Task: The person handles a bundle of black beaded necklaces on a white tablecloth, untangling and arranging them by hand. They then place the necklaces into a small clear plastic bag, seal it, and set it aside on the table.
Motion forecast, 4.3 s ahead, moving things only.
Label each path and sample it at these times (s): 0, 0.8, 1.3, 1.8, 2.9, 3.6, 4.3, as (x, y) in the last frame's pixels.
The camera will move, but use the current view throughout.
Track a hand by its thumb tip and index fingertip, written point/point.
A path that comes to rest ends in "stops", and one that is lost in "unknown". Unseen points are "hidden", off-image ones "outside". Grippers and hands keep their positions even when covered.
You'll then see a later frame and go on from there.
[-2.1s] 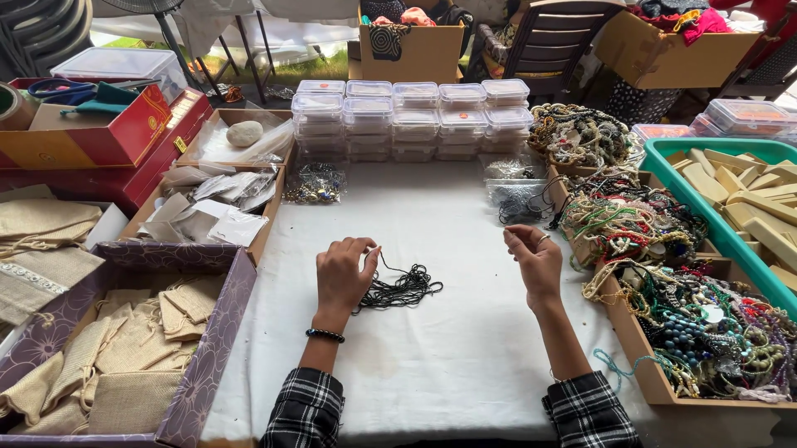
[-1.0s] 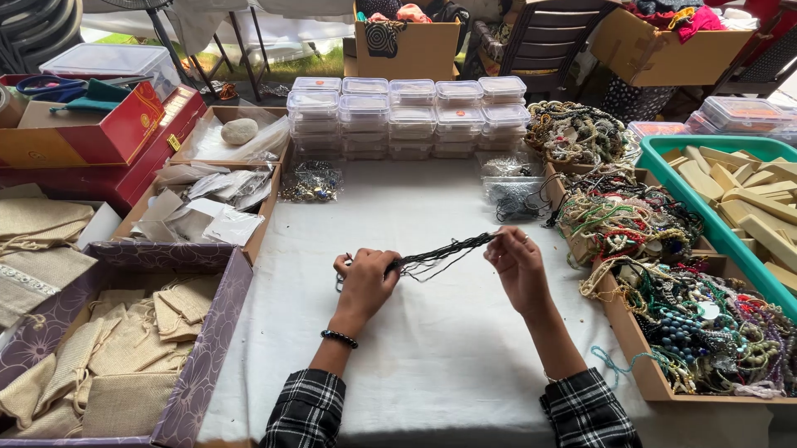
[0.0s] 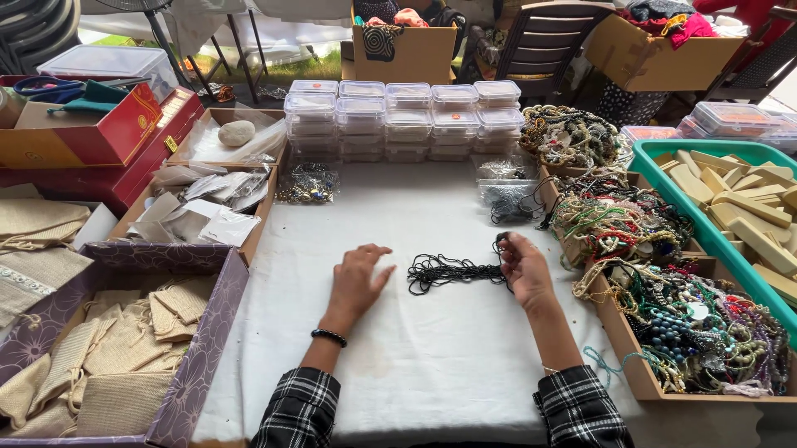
black beaded necklace bundle: (456, 270) (447, 268) (448, 272) (442, 273) (437, 278) (435, 279) (406, 256)
left hand: (392, 268)/(388, 252) (420, 289)/(417, 272) (425, 284)/(419, 265) (420, 281)/(419, 267) (424, 271)/(431, 264) (435, 284)/(435, 275) (371, 233)/(356, 227)
right hand: (514, 234)/(510, 236) (442, 275)/(443, 274) (435, 280)/(436, 272) (438, 271)/(434, 266) (449, 263)/(446, 260) (449, 265)/(443, 263) (475, 239)/(473, 240)

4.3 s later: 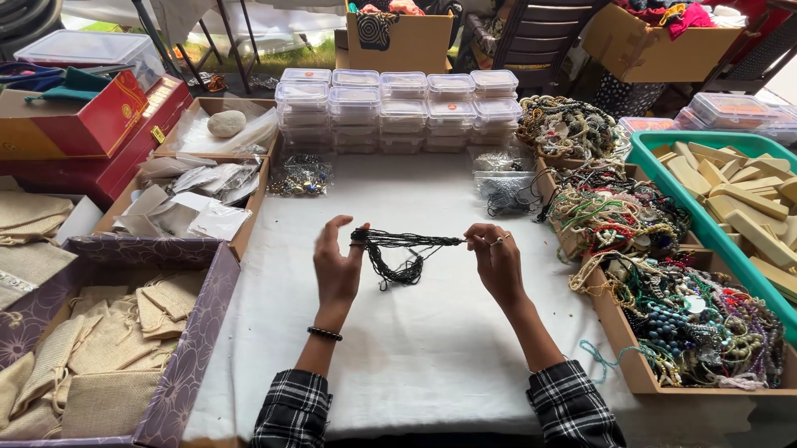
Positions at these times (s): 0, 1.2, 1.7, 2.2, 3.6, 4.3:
black beaded necklace bundle: (401, 251) (398, 271) (404, 268) (412, 275) (411, 265) (403, 278)
left hand: (365, 228)/(350, 222) (393, 260)/(397, 239) (414, 280)/(411, 241) (420, 280)/(421, 255) (394, 263)/(396, 256) (411, 276)/(411, 260)
right hand: (470, 234)/(468, 234) (465, 236)/(465, 229) (427, 270)/(437, 254) (436, 268)/(434, 260) (465, 255)/(460, 250) (413, 301)/(404, 275)

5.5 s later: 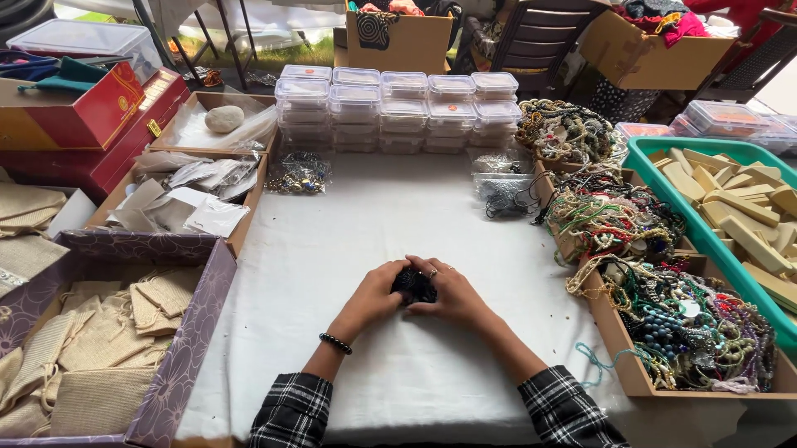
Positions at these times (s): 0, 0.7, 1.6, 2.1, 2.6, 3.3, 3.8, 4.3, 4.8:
left hand: (406, 294)/(412, 263) (394, 253)/(435, 277) (351, 242)/(404, 267) (418, 290)/(424, 255) (384, 254)/(380, 256) (388, 289)/(389, 258) (414, 313)/(395, 241) (414, 320)/(420, 270) (423, 318)/(424, 271)
right hand: (409, 313)/(407, 255) (433, 311)/(405, 284) (431, 263)/(405, 282) (431, 280)/(420, 260) (434, 284)/(420, 248) (447, 297)/(436, 267) (440, 322)/(433, 253) (432, 313)/(419, 275) (434, 315)/(420, 275)

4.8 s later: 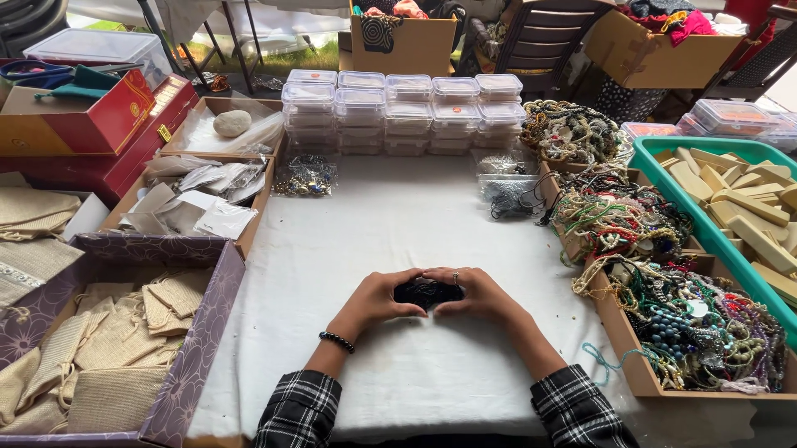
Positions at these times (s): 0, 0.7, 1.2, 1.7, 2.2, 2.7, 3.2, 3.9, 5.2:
left hand: (425, 317)/(426, 271) (409, 286)/(412, 260) (380, 311)/(385, 275) (375, 304)/(386, 277) (381, 312)/(385, 276) (372, 291)/(375, 289) (380, 271)/(374, 276) (413, 330)/(408, 264) (396, 323)/(403, 255)
right hand: (436, 314)/(422, 275) (445, 283)/(436, 262) (469, 301)/(451, 268) (465, 294)/(450, 276) (456, 303)/(442, 273) (454, 305)/(441, 278) (454, 306)/(442, 278) (454, 307)/(441, 278) (456, 317)/(434, 267)

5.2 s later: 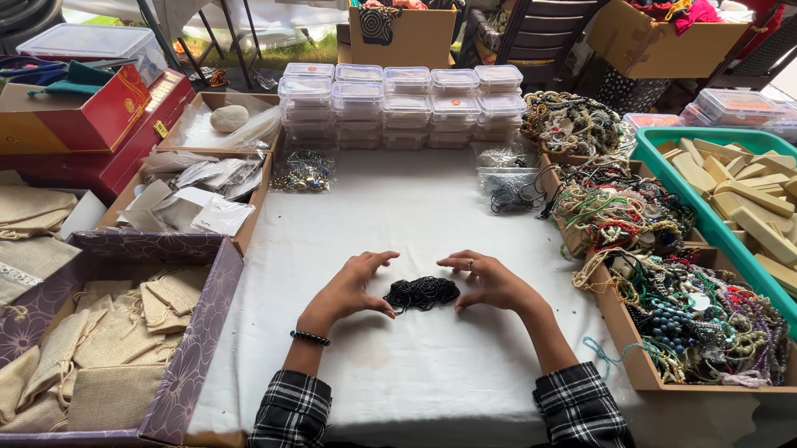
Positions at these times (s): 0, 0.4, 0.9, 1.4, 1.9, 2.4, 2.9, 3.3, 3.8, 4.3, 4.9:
left hand: (394, 318)/(400, 250) (413, 311)/(416, 274) (378, 251)/(391, 251) (346, 243)/(388, 231) (356, 246)/(397, 235) (337, 241)/(391, 229) (346, 240)/(396, 232) (393, 274)/(419, 242) (416, 317)/(416, 254) (419, 317)/(425, 264) (409, 327)/(419, 266)
right hand: (455, 312)/(433, 262) (436, 310)/(424, 281) (410, 343)/(393, 283) (412, 330)/(391, 282) (425, 298)/(417, 242) (469, 250)/(445, 219) (476, 246)/(450, 216) (427, 300)/(430, 237) (426, 312)/(422, 289) (435, 316)/(427, 287) (455, 324)/(429, 276)

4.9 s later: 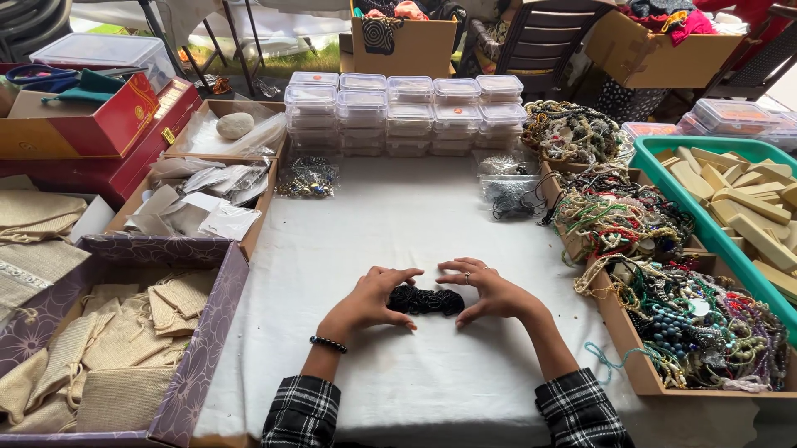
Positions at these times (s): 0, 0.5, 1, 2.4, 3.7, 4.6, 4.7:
black beaded necklace bundle: (426, 300) (423, 300) (427, 299) (426, 298) (411, 295) (391, 283) (389, 284)
left hand: (413, 332)/(423, 271) (413, 309)/(408, 256) (404, 325)/(408, 268) (388, 307)/(386, 302) (374, 263)/(376, 266) (324, 239)/(333, 240) (328, 241)/(336, 239)
right hand: (458, 329)/(432, 281) (434, 315)/(440, 241) (450, 270)/(435, 256) (442, 279)/(435, 279) (423, 320)/(411, 283) (422, 317)/(414, 282) (423, 318)/(418, 289)

